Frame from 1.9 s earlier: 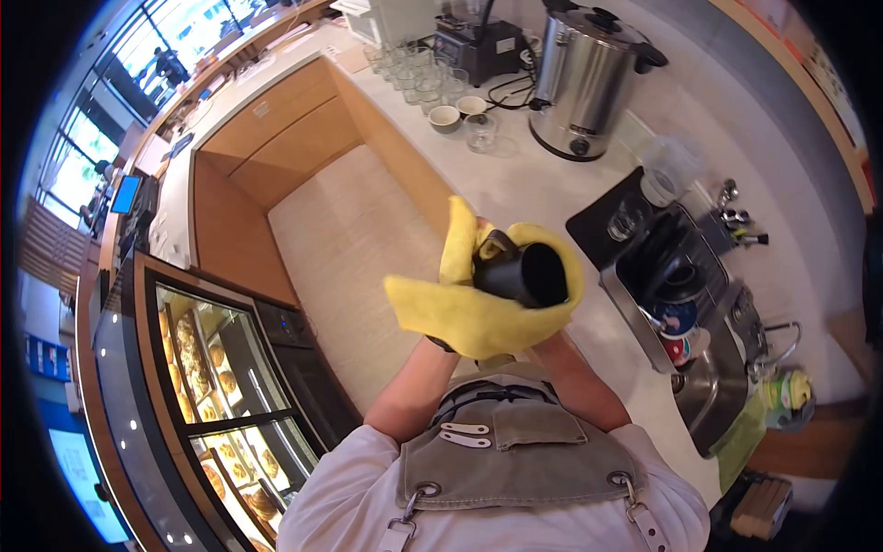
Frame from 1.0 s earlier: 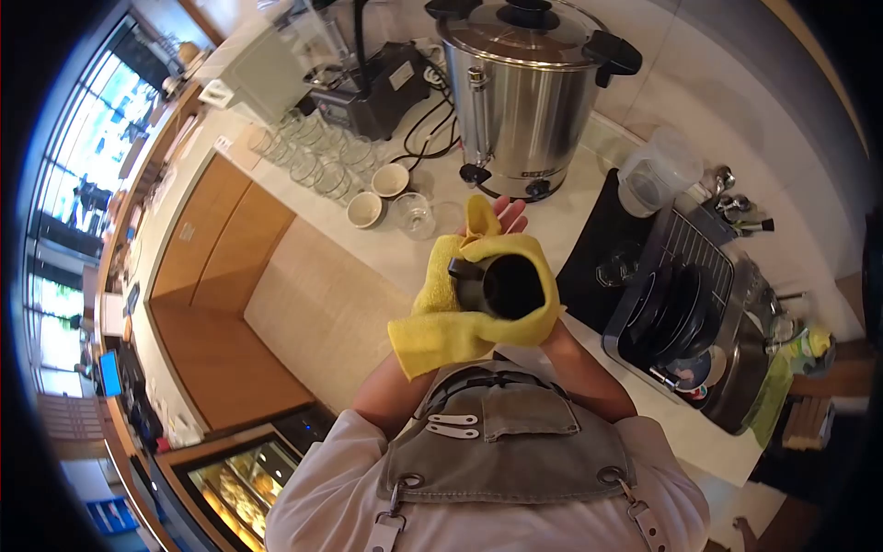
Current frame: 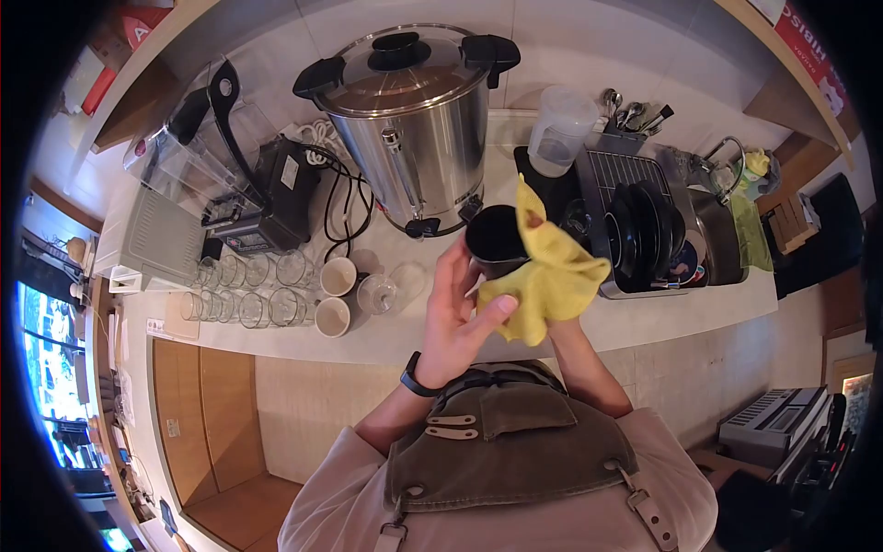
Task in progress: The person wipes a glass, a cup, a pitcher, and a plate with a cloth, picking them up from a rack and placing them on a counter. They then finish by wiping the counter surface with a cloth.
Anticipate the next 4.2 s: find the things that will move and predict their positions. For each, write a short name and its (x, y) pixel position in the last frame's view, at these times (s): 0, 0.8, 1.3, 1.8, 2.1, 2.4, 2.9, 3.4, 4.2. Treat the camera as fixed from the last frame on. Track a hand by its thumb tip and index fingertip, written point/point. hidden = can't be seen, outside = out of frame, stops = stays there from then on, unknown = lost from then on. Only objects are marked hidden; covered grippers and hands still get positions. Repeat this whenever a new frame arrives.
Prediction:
black milk pitcher: (498, 240) (511, 262) (511, 272) (543, 264) (535, 262) (548, 327) (462, 428) (386, 510) (510, 457)
yellow cloth: (549, 276) (560, 262) (577, 267) (570, 305) (578, 312) (589, 340) (530, 382) (519, 369) (550, 459)
wooden cabinet door: hidden hidden hidden hidden hidden hidden hidden (541, 372) (578, 411)
left hand: (511, 300)/(472, 233) (542, 302)/(510, 224) (573, 333)/(499, 220) (595, 290)/(547, 226) (577, 295)/(527, 228) (576, 353)/(543, 299) (487, 443)/(446, 408) (404, 520)/(372, 496) (506, 459)/(509, 450)
right hand: (521, 277)/(528, 230) (551, 239)/(529, 214) (561, 254)/(523, 224) (541, 282)/(517, 253) (571, 304)/(550, 282) (572, 331)/(551, 316) (507, 380)/(497, 370) (513, 372)/(514, 365) (557, 462)/(560, 456)

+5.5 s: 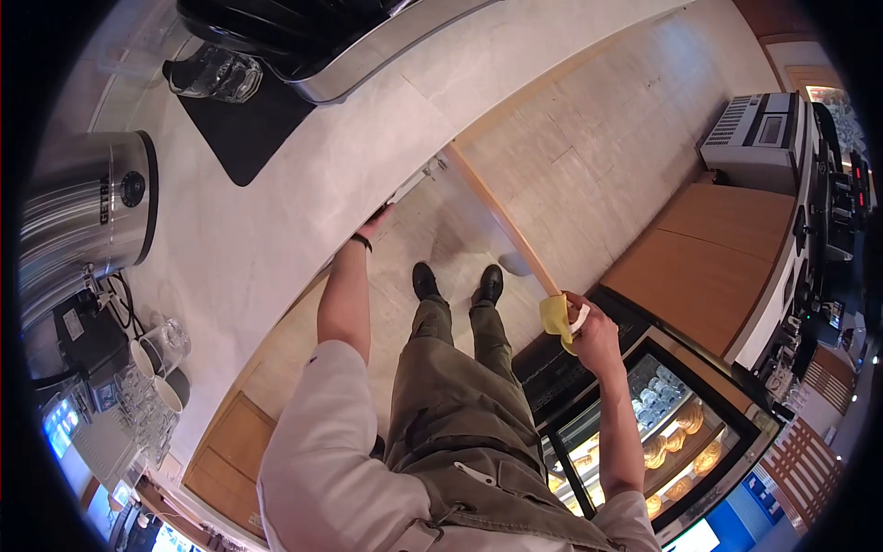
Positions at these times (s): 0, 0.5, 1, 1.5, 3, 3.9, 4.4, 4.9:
yellow cloth: (557, 317) (557, 320) (541, 331) (424, 361) (749, 133) outside hidden hidden
wooden cabinet door: (502, 228) (499, 226) (490, 228) (416, 262) (355, 280) stops
left hand: (353, 193)/(367, 188) (384, 201)/(360, 191) (391, 202)/(365, 193) (388, 383)/(411, 378) (611, 160)/(586, 128) unknown
right hand: (570, 325)/(563, 303) (567, 327)/(560, 303) (553, 343)/(545, 321) (431, 368)/(427, 350) (765, 161)/(742, 100) unknown

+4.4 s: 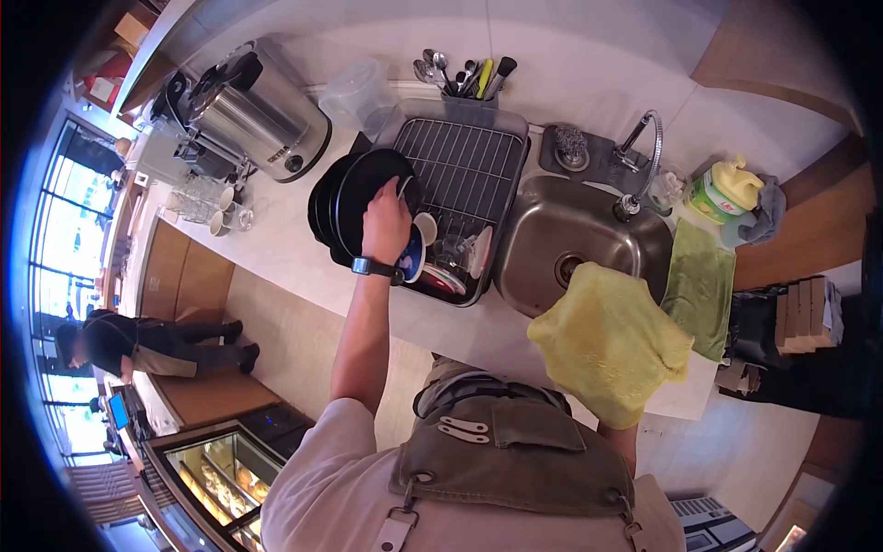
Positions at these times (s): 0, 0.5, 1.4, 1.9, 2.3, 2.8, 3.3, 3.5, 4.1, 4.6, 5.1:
yellow cloth: (608, 339) (630, 334) (603, 253) (445, 293) (284, 364) (221, 398) (277, 366) (330, 349) (502, 390) (478, 387) (391, 432)
black plate with white rim: (392, 193) (390, 189) (593, 233) (372, 264) (267, 320) (231, 382) (294, 341) (352, 316) (494, 382) (476, 384) (412, 417)
green cloth: (700, 287) (700, 287) (700, 287) (700, 287) (700, 287) (700, 287) (700, 287) (700, 287) (702, 293) (697, 312) (612, 387)
left hand: (402, 198)/(396, 174) (396, 192)/(398, 167) (532, 254)/(538, 215) (282, 354)/(260, 310) (292, 396)/(274, 371) (210, 401)/(204, 391) (265, 351)/(260, 332) (315, 325)/(320, 308) (489, 384)/(499, 362) (469, 386)/(474, 364) (398, 429)/(404, 409)
right hand: (618, 326)/(627, 293) (630, 321)/(634, 287) (625, 243)/(605, 196) (412, 291)/(419, 256) (276, 360)/(270, 347) (227, 384)/(220, 367) (296, 353)/(289, 334) (359, 360)/(368, 332) (698, 282)/(703, 275) (698, 287)/(707, 274) (566, 395)/(574, 371)

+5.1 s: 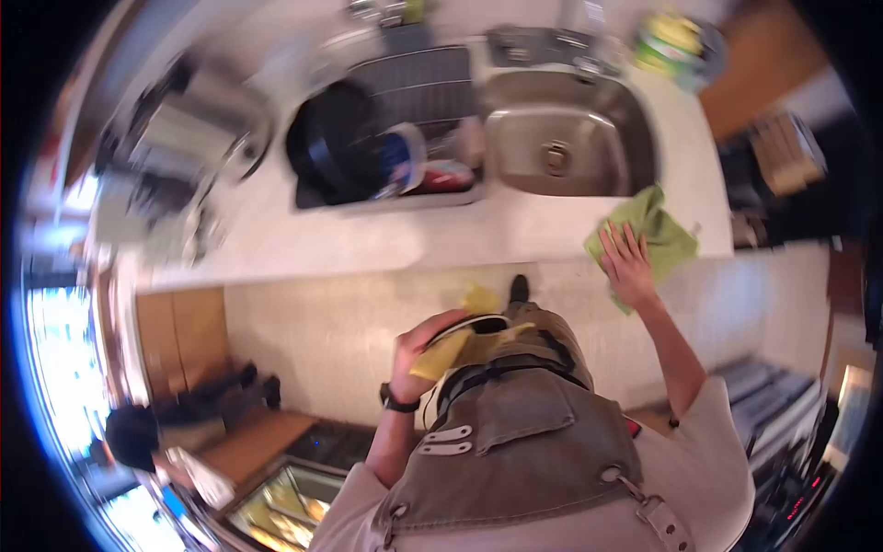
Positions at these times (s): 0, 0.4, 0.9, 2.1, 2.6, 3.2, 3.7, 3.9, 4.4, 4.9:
yellow cloth: (455, 348) (361, 440) (275, 410) (177, 318) (174, 325) (177, 320) (181, 318) (186, 314) (212, 329) (320, 347)
black plate with white rim: (469, 330) (362, 429) (274, 401) (178, 313) (175, 319) (178, 315) (183, 314) (188, 310) (215, 324) (326, 343)
green cloth: (643, 243) (491, 250) (316, 254) (249, 238) (267, 210) (304, 196) (262, 254) (276, 251) (387, 247) hidden
left hand: (462, 341)/(460, 315) (365, 435)/(354, 415) (275, 407)/(266, 396) (177, 316)/(178, 305) (173, 323)/(173, 311) (175, 319)/(176, 309) (179, 317)/(180, 306) (185, 312)/(187, 301) (211, 324)/(213, 312) (312, 340)/(321, 328)
right hand: (607, 257)/(605, 230) (440, 300)/(435, 262) (280, 295)/(271, 267) (214, 267)/(214, 247) (228, 223)/(234, 201) (257, 183)/(273, 164) (225, 261)/(229, 241) (237, 265)/(240, 246) (332, 247)/(352, 230) unknown

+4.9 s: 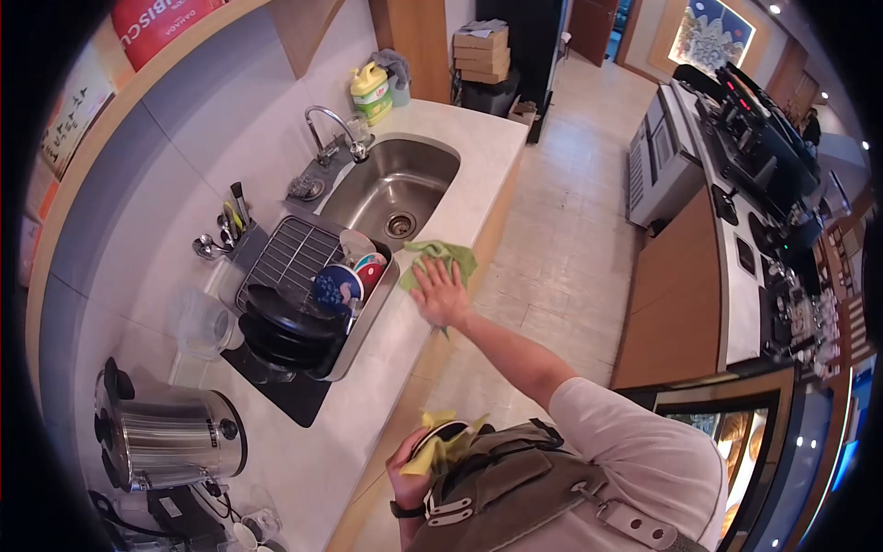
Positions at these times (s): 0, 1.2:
yellow cloth: (441, 443) (468, 166)
black plate with white rim: (440, 435) (465, 164)
left hand: (431, 447)/(424, 431) (463, 168)/(451, 166)

